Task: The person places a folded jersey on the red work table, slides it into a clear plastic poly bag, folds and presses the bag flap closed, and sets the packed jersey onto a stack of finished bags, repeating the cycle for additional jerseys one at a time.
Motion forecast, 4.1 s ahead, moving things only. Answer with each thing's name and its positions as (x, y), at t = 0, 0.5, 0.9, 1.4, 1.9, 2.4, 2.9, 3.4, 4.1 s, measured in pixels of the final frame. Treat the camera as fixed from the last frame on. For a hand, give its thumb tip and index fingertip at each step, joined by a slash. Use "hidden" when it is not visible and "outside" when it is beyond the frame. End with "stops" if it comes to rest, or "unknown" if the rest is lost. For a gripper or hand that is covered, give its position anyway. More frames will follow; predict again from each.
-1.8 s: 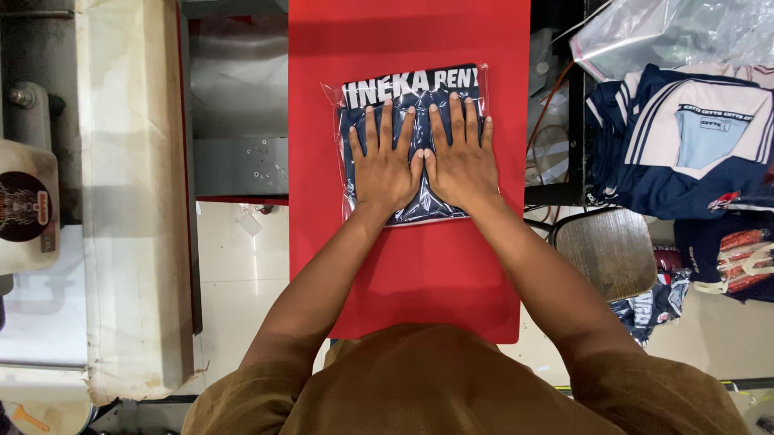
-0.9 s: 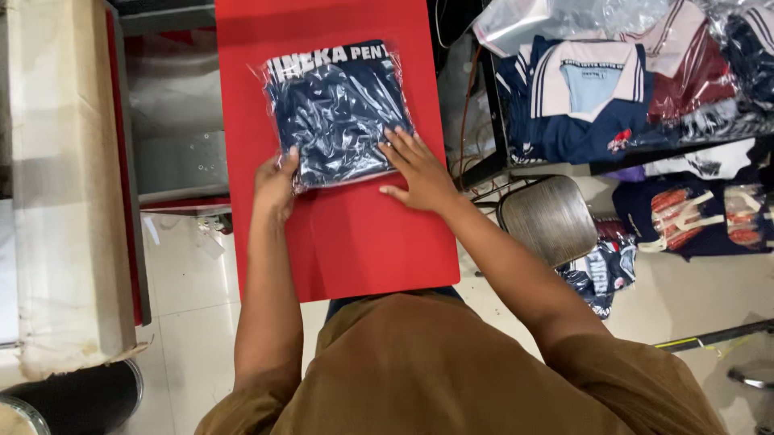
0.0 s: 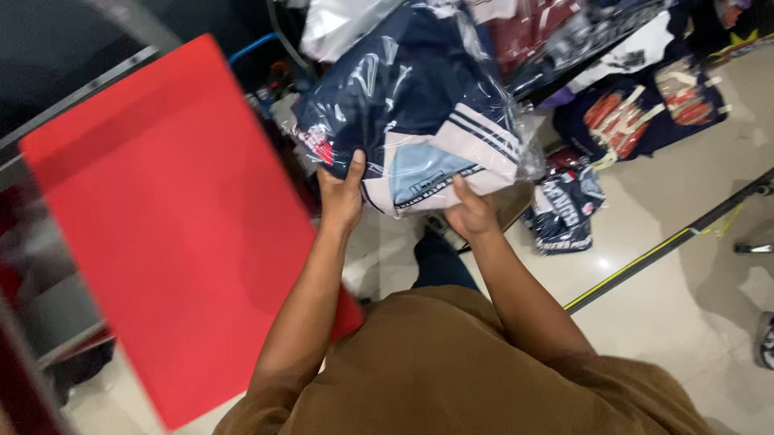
navy jersey packed in clear bag: (414, 111) (522, 2) (498, 19) (506, 8) stops
folded navy jersey with pale collar: (424, 70) (424, 70) (424, 70) (424, 70) (423, 77) (425, 108) (412, 141) (234, 230) (201, 243)
left hand: (361, 151)/(346, 134) (507, 35)/(455, 0) (437, 80)/(427, 47) (389, 151)/(362, 174) (429, 157)/(416, 162) (401, 150)/(388, 146) (367, 186)/(355, 163) (191, 191)/(170, 148) (209, 272)/(204, 275)
right hand: (466, 174)/(459, 146) (552, 26)/outside (469, 48)/(475, 8) (488, 78)/(501, 54) (453, 113)/(453, 114) (491, 116)/(458, 123) (488, 95)/(433, 119) (295, 228)/(285, 216) (259, 232)/(260, 204)

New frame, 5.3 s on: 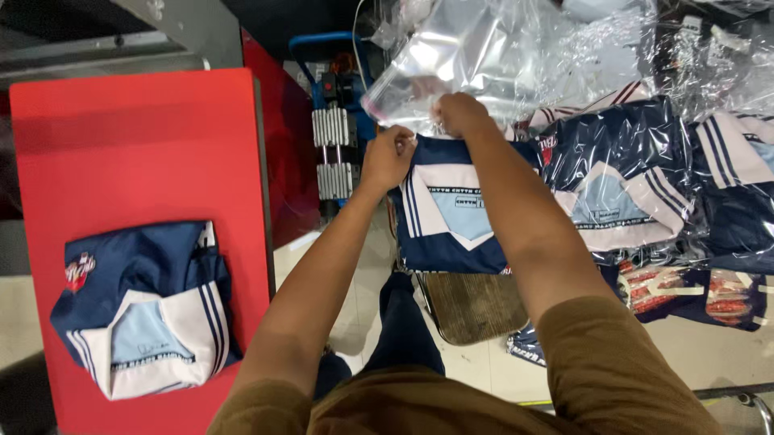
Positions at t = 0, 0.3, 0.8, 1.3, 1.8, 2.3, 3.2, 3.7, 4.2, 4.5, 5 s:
folded navy jersey with pale collar: (148, 308) (148, 308) (148, 308) (148, 308) (148, 308) (148, 308) (173, 286) (174, 283) (219, 285) (199, 302) (201, 282)
clear plastic poly bag: (441, 70) (448, 64) (368, 240) outside (96, 389) (129, 289) (124, 261) (182, 240) (229, 227) (193, 283) (205, 256)
left hand: (419, 136)/(414, 129) (421, 120)/(404, 109) (343, 195)/(345, 184) outside outside (102, 364)/(96, 364) (113, 368)/(103, 364) (152, 363)/(118, 357) (183, 331)/(196, 312) (204, 342)/(233, 333) (151, 390)/(104, 361)
right hand: (437, 115)/(436, 114) (454, 69)/(461, 68) (343, 207)/(355, 198) outside (180, 369)/(176, 350) (215, 306)/(219, 306) (222, 323)/(234, 321) (232, 294)/(257, 269) (275, 294)/(289, 275) (211, 385)/(205, 318) (228, 341)/(192, 309)

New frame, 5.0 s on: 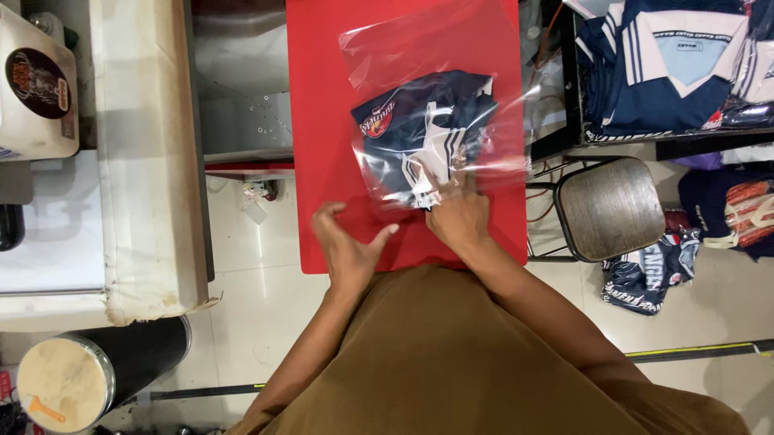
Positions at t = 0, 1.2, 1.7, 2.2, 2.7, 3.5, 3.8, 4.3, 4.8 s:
folded navy jersey with pale collar: (426, 135) (457, 201) (468, 246) (481, 183) (487, 155) (473, 148) (465, 125) (457, 93) (439, 102)
clear plastic poly bag: (435, 106) (451, 74) (413, 59) (395, 68) (399, 76) (416, 62) (426, 69) (444, 109) (439, 101)
left hand: (395, 224)/(352, 196) (407, 132)/(421, 110) (394, 139)/(414, 107) (400, 158)/(428, 113) (437, 176)/(479, 128) (436, 189)/(474, 152) (467, 210)/(510, 192) (483, 265)/(522, 263) (478, 218)/(491, 190)
right hand: (434, 204)/(417, 161) (526, 249)/(478, 216) (538, 266)/(523, 231) (541, 215)/(539, 183) (491, 195)/(503, 177) (484, 201)/(496, 177) (473, 182)/(488, 152) (457, 157)/(475, 125) (469, 167)/(494, 122)

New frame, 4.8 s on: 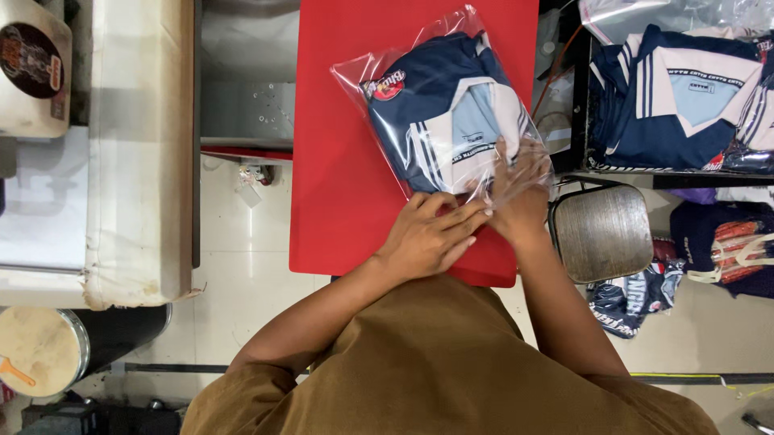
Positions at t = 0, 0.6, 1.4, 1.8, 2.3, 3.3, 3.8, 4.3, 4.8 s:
folded navy jersey with pale collar: (445, 115) (441, 117) (463, 92) (463, 82) (462, 93) (444, 44) (430, 90) stops
clear plastic poly bag: (445, 115) (444, 121) (465, 109) (467, 104) (462, 112) (443, 87) (436, 111) stops
left hand: (470, 239)/(486, 213) (401, 186)/(385, 166) (394, 159)/(369, 143) (396, 167)/(410, 186) (385, 179)/(388, 198) (323, 87)/(319, 107) (361, 176)/(363, 179) (361, 180)/(366, 186) (357, 190)/(359, 191)
right hand: (468, 182)/(498, 141) (438, 151)/(454, 102) (487, 126)/(445, 110) (477, 114)/(443, 104) (502, 259)/(490, 261) (569, 96)/(574, 87) (479, 176)/(485, 167) (366, 196)/(360, 181) (544, 262)/(536, 249)

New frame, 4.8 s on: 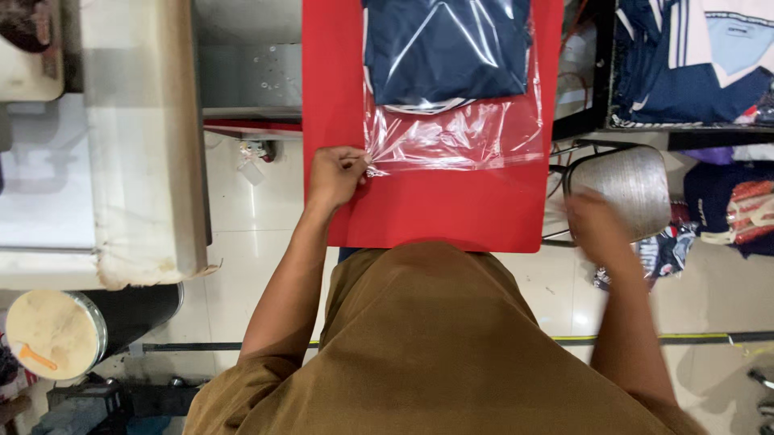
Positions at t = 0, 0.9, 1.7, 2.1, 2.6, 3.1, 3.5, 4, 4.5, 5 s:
folded navy jersey with pale collar: (447, 42) (442, 14) (443, 89) (446, 102) (446, 102) (446, 102) (446, 102) (440, 115) (676, 168) outside
clear plastic poly bag: (451, 70) (441, 17) (443, 89) (446, 102) (446, 102) (446, 102) (446, 102) (440, 115) (676, 168) outside
left hand: (368, 156)/(369, 157) (376, 87)/(383, 98) (371, 115)/(357, 115) (451, 105)/(446, 55) (447, 119)/(442, 73) (446, 120)/(440, 77) (449, 120)/(446, 74) (456, 173)/(490, 156) (771, 108)/outside (661, 105)/(663, 67)
right hand: (565, 225)/(556, 211) (524, 73)/(520, 80) (520, 115)/(520, 113) (454, 106)/(477, 51) (456, 115)/(476, 69) (456, 118)/(473, 72) (459, 116)/(479, 73) (533, 170)/(551, 144) (712, 179)/(723, 138) outside

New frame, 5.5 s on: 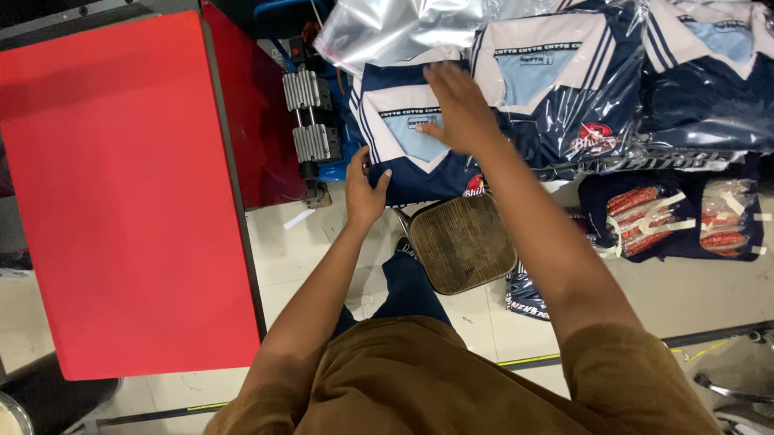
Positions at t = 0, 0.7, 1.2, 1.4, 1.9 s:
folded navy jersey with pale collar: (417, 133) (401, 114) (238, 196) (174, 201) (145, 225)
left hand: (392, 165)/(365, 137) (383, 221)/(358, 198) (246, 232)/(267, 215) (133, 243)/(169, 226) (162, 272)/(114, 248)
right hand: (414, 131)/(422, 62) (425, 116)/(410, 93) (258, 227)/(275, 178) (204, 270)/(214, 238) (184, 257)/(159, 226)

